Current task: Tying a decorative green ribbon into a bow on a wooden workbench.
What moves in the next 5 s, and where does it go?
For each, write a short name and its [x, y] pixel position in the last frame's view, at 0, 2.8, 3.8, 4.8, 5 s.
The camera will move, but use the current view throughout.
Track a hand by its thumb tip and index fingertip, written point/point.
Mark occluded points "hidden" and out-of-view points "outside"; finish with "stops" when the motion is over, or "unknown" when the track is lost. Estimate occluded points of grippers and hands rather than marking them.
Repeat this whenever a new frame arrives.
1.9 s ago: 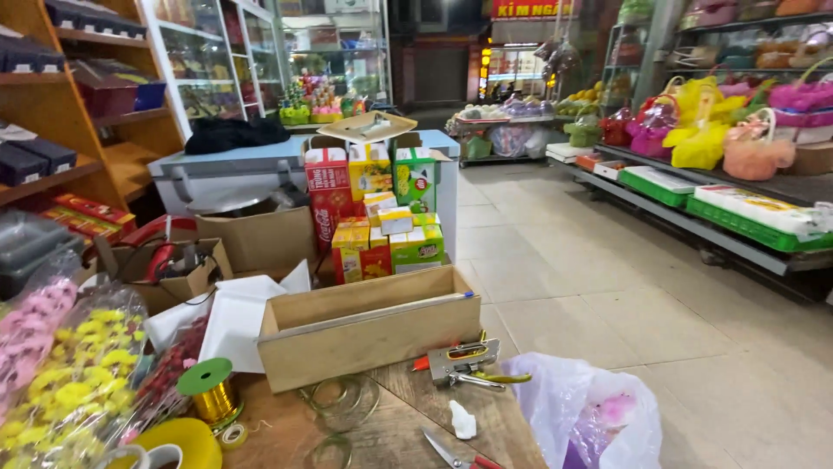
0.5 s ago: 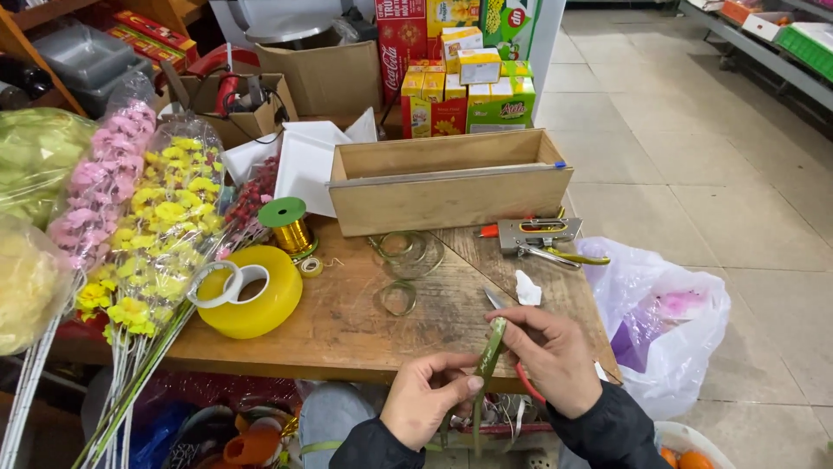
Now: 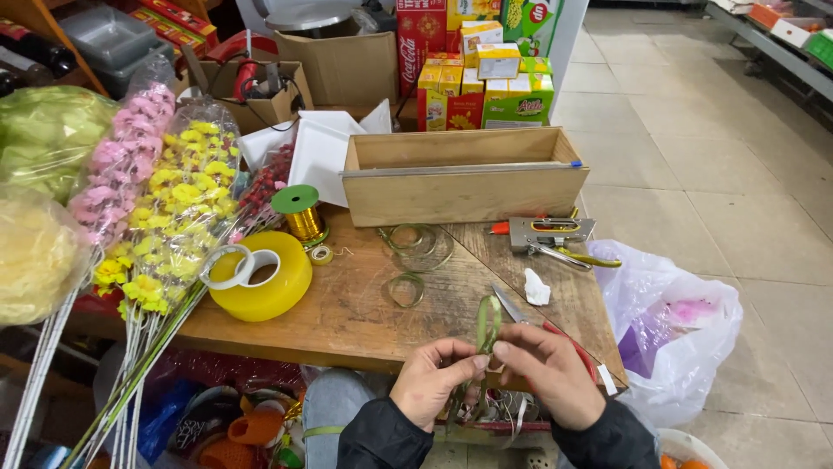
green satin ribbon: [484, 349] [529, 381] [485, 386] [493, 367] [499, 367]
left hand: [484, 360]/[479, 362] [522, 392]/[524, 372] [481, 388]/[489, 364] [447, 400]/[451, 403] [439, 413]/[479, 420]
right hand: [497, 347]/[487, 342] [536, 386]/[525, 391] [489, 377]/[483, 377] [516, 350]/[510, 350] [518, 352]/[513, 352]

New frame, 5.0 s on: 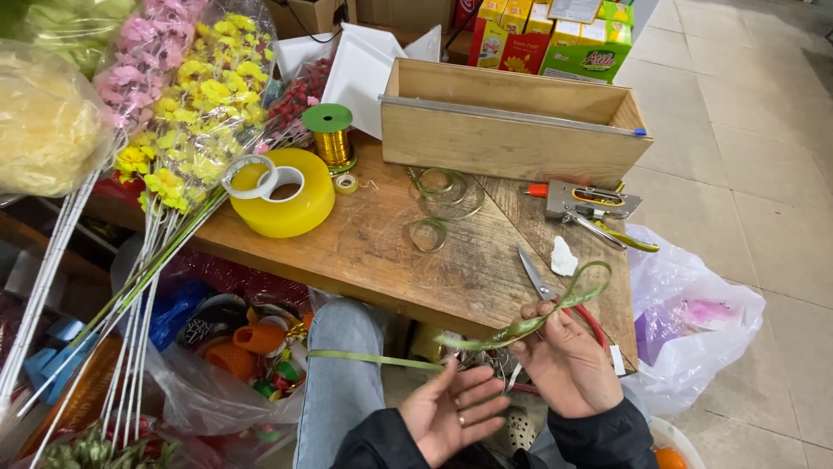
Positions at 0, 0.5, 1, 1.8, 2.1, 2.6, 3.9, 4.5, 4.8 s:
green satin ribbon: [527, 327] [521, 357] [507, 372] [509, 374] [509, 368] [502, 350] [492, 348] stops
left hand: [452, 360]/[490, 373] [434, 353]/[455, 347] [415, 358]/[416, 359] [423, 345]/[447, 339] [418, 314]/[428, 310] [465, 337]/[469, 321] [480, 362]/[485, 326] [475, 359]/[478, 322] [477, 359]/[479, 322]
right hand: [551, 316]/[546, 316] [544, 342]/[544, 340] [520, 361]/[519, 363] [526, 364]/[522, 362] [515, 366]/[511, 367] [511, 341]/[512, 343] [487, 348]/[484, 349] [484, 346]/[476, 335] [485, 345]/[479, 339]

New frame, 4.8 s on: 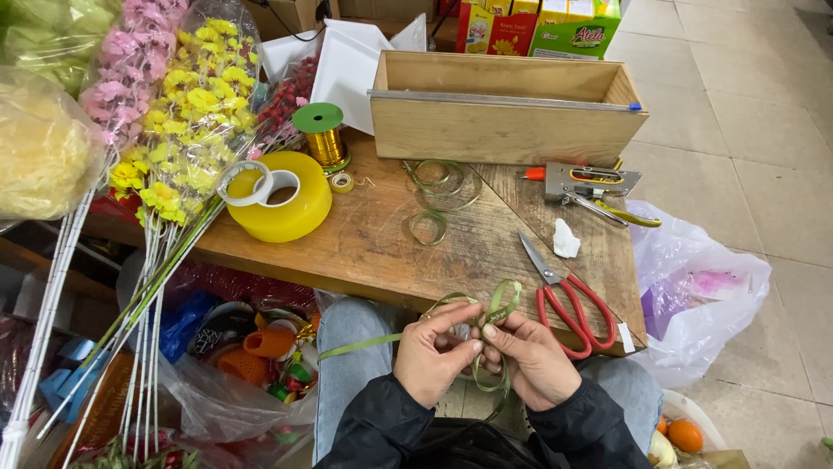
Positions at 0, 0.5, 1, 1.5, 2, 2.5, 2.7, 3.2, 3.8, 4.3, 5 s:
green satin ribbon: [492, 331] [492, 327] [491, 323] [546, 353] [643, 302] [511, 313] [509, 315] [508, 318] [507, 320] [528, 307] [566, 311]
left hand: [480, 345]/[479, 307] [479, 345]/[478, 307] [483, 346]/[481, 305] [497, 326]/[505, 320] [516, 305]/[533, 300] [483, 338]/[490, 298] [486, 344]/[490, 299] [492, 348]/[494, 302] [485, 347]/[499, 298] [485, 351]/[506, 333] [427, 249]/[440, 238]
right hand: [488, 330]/[481, 325] [488, 326]/[478, 332] [488, 330]/[483, 317] [579, 340]/[562, 337] [627, 302]/[621, 292] [507, 317]/[503, 310] [502, 321]/[496, 308] [497, 323]/[489, 307] [496, 328]/[490, 310] [529, 295]/[529, 294] [558, 312]/[566, 308]

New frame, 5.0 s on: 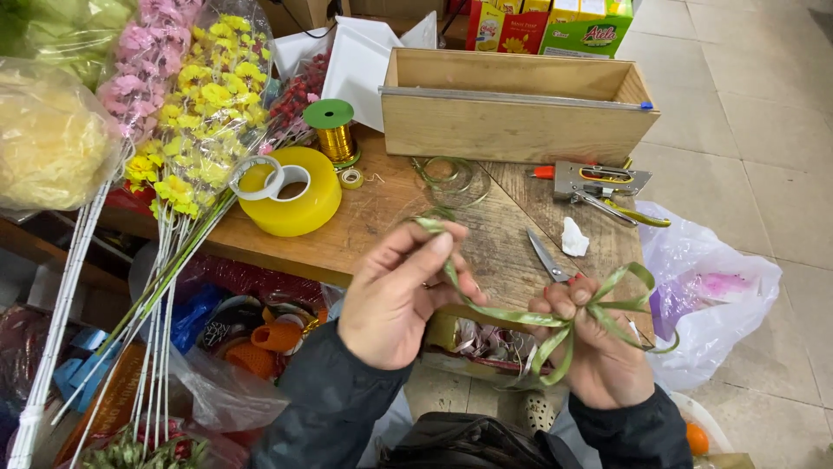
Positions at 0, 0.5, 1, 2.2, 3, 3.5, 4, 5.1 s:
green satin ribbon: [581, 313] [530, 335] [518, 339] [504, 338] [657, 323] [531, 315] [519, 318] [531, 313]
left hand: [443, 248]/[456, 238] [478, 332]/[480, 308] [483, 350]/[485, 315] [483, 352]/[492, 314] [521, 306]/[529, 302] [489, 328]/[501, 292] [495, 331]/[504, 291] [467, 347]/[479, 325]
right hand: [572, 314]/[580, 309] [522, 338]/[519, 329] [507, 343]/[500, 336] [494, 339]/[490, 326] [665, 316]/[653, 300] [524, 318]/[513, 307] [510, 322]/[499, 315] [527, 308]/[529, 303]

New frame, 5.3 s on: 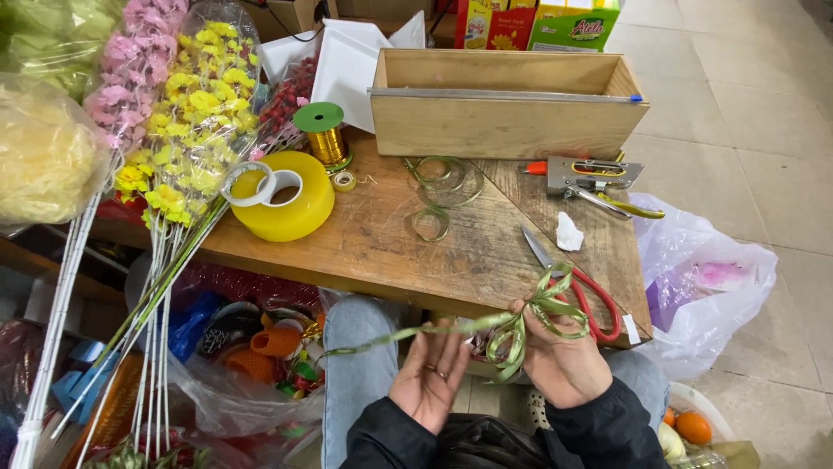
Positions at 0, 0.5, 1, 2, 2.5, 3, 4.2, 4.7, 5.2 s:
green satin ribbon: [527, 314] [533, 333] [535, 336] [500, 334] [500, 332] [501, 332] [694, 261] [525, 312] [520, 315]
left hand: [420, 340]/[431, 328] [417, 279]/[415, 278] [460, 311]/[441, 303] [480, 349]/[482, 308] [482, 348]/[484, 307] [480, 344]/[485, 307] [539, 255]/[568, 243] [490, 326]/[494, 284] [500, 336]/[500, 287]
right hand: [525, 312]/[528, 306] [529, 332]/[532, 319] [518, 329]/[521, 324] [488, 335]/[485, 333] [489, 331]/[477, 328] [486, 330]/[484, 326] [663, 261]/[651, 244] [508, 309]/[501, 297] [506, 313]/[495, 298]

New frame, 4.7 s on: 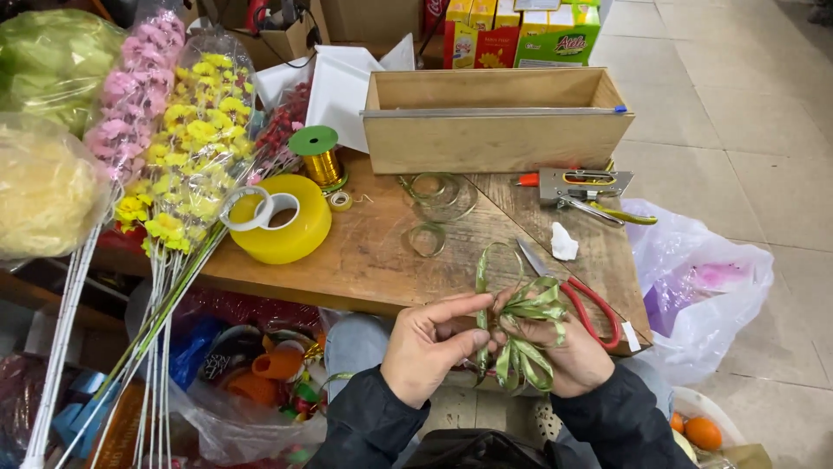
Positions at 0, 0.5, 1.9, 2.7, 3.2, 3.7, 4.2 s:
green satin ribbon: [519, 323] [515, 326] [525, 319] [560, 341] [501, 348] [486, 351] [486, 349]
left hand: [485, 339]/[487, 297] [496, 349]/[494, 300] [451, 355]/[473, 341] [440, 298]/[424, 281] [463, 356]/[461, 318] [464, 366]/[463, 324] [462, 367]/[470, 329]
right hand: [503, 322]/[496, 309] [502, 325]/[491, 310] [518, 312]/[520, 307] [545, 335]/[548, 329] [486, 352]/[477, 340] [475, 357]/[466, 343] [471, 352]/[468, 333]

